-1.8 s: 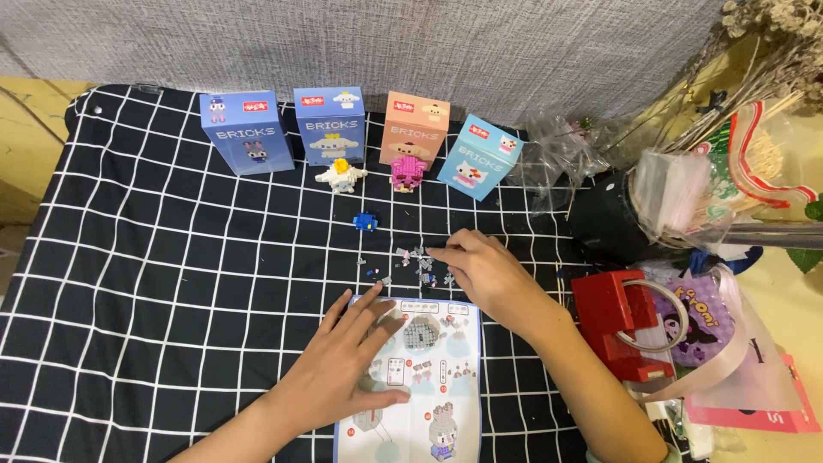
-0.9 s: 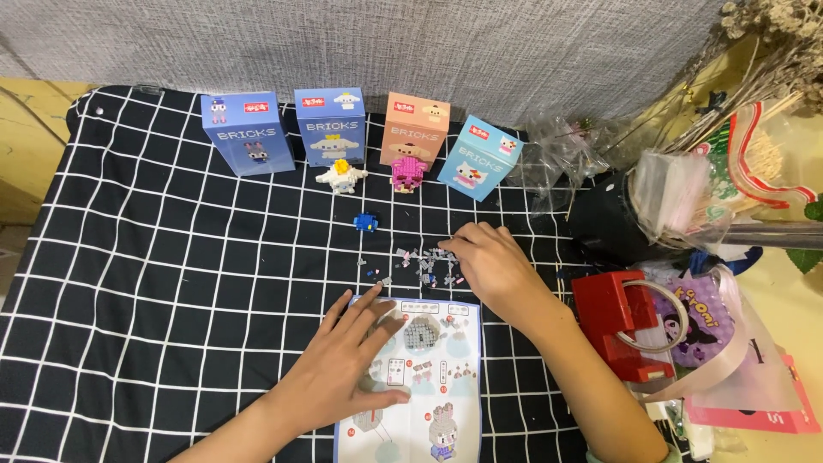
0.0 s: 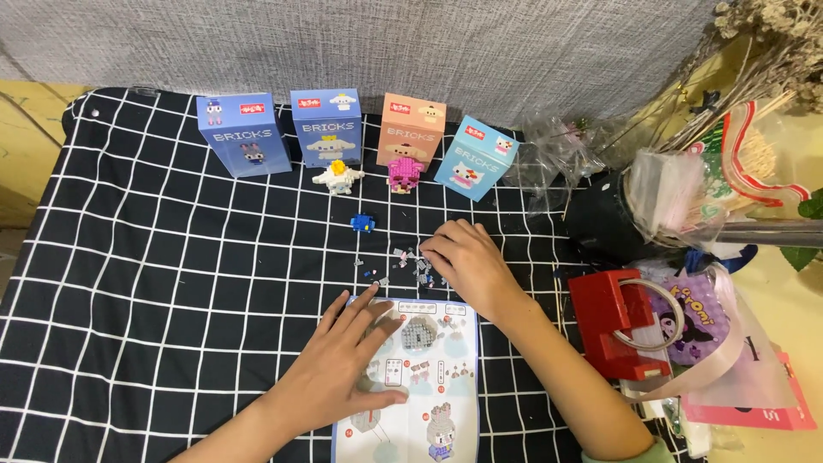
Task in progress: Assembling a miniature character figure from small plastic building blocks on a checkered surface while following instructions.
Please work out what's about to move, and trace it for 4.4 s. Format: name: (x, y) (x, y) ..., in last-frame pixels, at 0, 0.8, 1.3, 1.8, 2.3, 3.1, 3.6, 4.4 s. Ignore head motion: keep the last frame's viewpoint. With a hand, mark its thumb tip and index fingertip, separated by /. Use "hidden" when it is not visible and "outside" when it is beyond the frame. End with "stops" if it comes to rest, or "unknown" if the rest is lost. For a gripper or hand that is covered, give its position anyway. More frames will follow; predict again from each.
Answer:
right hand: (426, 256)/(424, 252) (443, 312)/(448, 319) (442, 315)/(447, 322) (458, 303)/(455, 309) (467, 304)/(459, 307) (465, 295)/(448, 286) (467, 294)/(454, 290) (465, 292)/(460, 300)

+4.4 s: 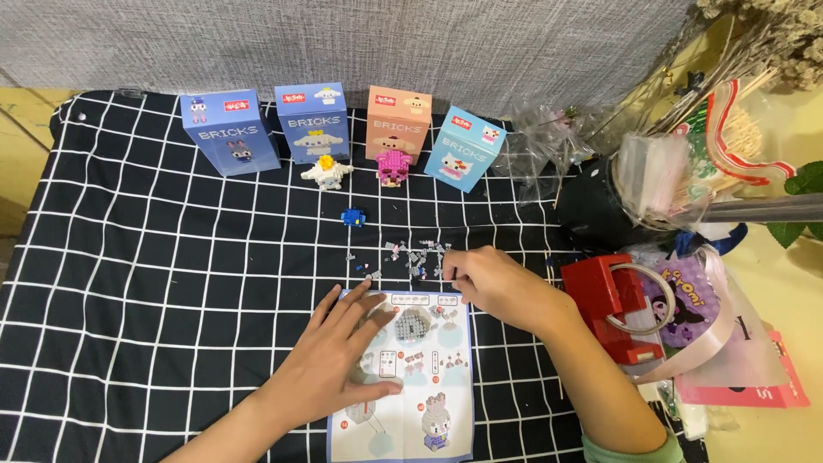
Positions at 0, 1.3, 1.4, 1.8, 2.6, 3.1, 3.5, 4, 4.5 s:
right hand: (457, 282)/(452, 290) (448, 272)/(417, 262) (436, 270)/(416, 265) (424, 266)/(420, 269) (424, 277)/(428, 285) (421, 280)/(424, 281) (432, 277)/(434, 288) (417, 260)/(400, 247) (411, 256)/(391, 246)

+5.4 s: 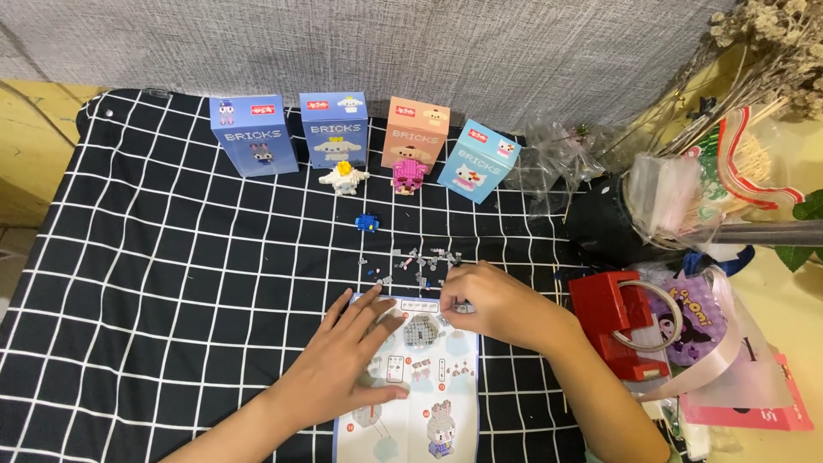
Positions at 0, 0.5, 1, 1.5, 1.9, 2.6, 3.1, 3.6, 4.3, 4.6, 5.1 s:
left hand: (410, 395)/(404, 319) (409, 395)/(405, 319) (409, 394)/(404, 318) (409, 395)/(404, 319) (409, 394)/(405, 318) (409, 394)/(404, 318) (409, 393)/(405, 317) (409, 394)/(405, 316) (409, 396)/(405, 323) (411, 394)/(405, 322) (426, 363)/(422, 324)
right hand: (441, 321)/(451, 325) (486, 265)/(471, 271) (469, 264)/(453, 251) (473, 263)/(460, 244) (470, 271)/(446, 246) (424, 270)/(422, 267) (416, 278)/(396, 262) (404, 277)/(388, 271) (439, 279)/(427, 279) (475, 354)/(459, 344) (464, 385)/(443, 367)

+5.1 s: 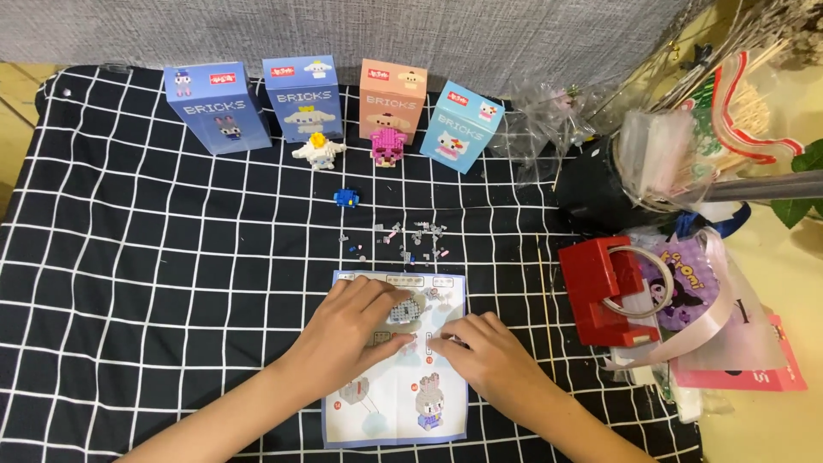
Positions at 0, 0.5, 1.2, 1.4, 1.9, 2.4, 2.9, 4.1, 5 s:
tiny gray brick: hidden (437, 341) (441, 338) (448, 336) (448, 336) (456, 316) (459, 312) (407, 317) hidden
right hand: (452, 358)/(430, 342) (445, 350)/(442, 343) (453, 349)/(446, 342) (457, 342)/(450, 339) (458, 343)/(448, 335) (461, 331)/(457, 322) (468, 318)/(459, 316) (420, 323)/(408, 315) (407, 319)/(380, 288)

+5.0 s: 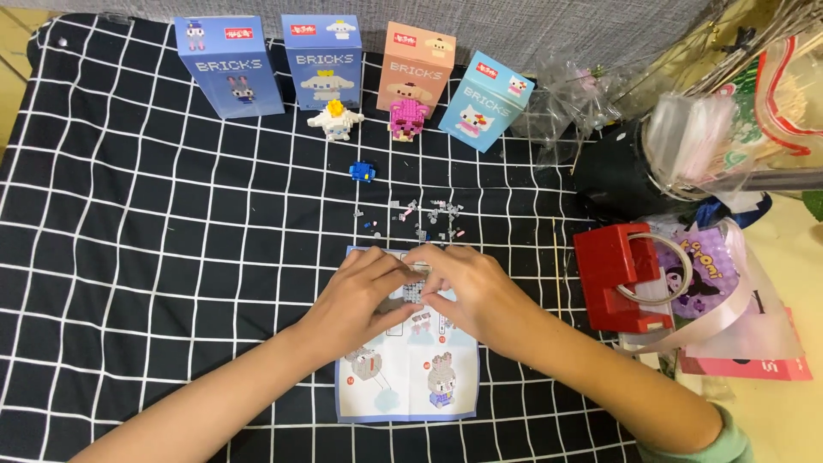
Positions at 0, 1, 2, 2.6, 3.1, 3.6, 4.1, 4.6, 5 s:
partly built gray brick figure head: (413, 291) (411, 291) (421, 289) (423, 288) (422, 288) (410, 299) (423, 299) (419, 305) (421, 305)
tiny gray brick: hidden hidden (450, 272) (450, 272) (452, 273) (442, 271) (445, 313) (432, 304) (481, 263)
left hand: (418, 306)/(420, 282) (418, 306)/(421, 283) (421, 309)/(425, 280) (423, 308)/(424, 277) (423, 306)/(424, 279) (416, 318)/(412, 290) (424, 321)/(431, 286) stops
right hand: (425, 298)/(400, 265) (426, 299)/(403, 250) (471, 283)/(466, 282) (475, 274)/(465, 273) (459, 279)/(450, 269) (456, 285)/(443, 269) (454, 326)/(446, 316) (434, 311)/(430, 302) (486, 276)/(482, 262)

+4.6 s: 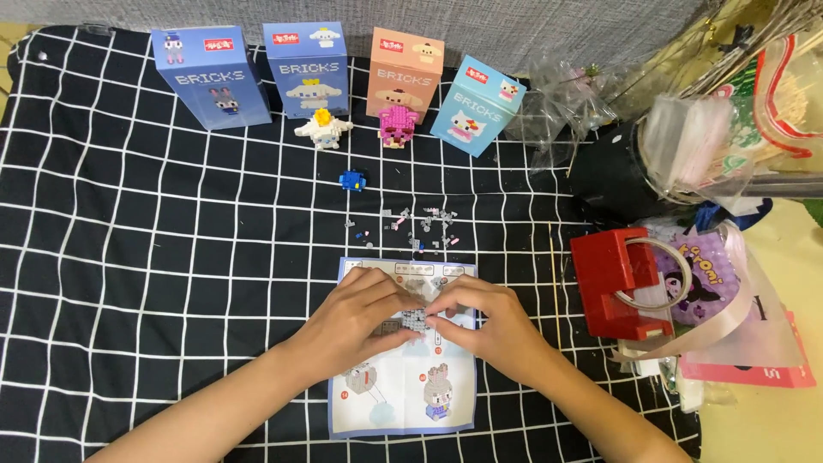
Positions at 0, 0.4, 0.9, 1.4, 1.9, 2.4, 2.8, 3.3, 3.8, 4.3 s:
tiny gray brick: (426, 316) (474, 275) (424, 318) (424, 314) hidden hidden hidden hidden hidden hidden
left hand: (416, 336)/(421, 306) (417, 337)/(421, 308) (418, 336)/(420, 308) (421, 339)/(415, 313) (420, 336)/(409, 312) (420, 337)/(412, 311) (420, 339)/(418, 307) (424, 335)/(422, 305) (424, 336)/(416, 307) (420, 334)/(414, 324)
right hand: (428, 325)/(424, 315) (480, 287)/(475, 274) (425, 327)/(424, 320) (427, 322)/(422, 320) (419, 316)/(425, 305) (418, 317)/(430, 297) (433, 303)/(440, 287) (479, 287)/(475, 280) (474, 293)/(467, 286) (466, 291)/(456, 278)

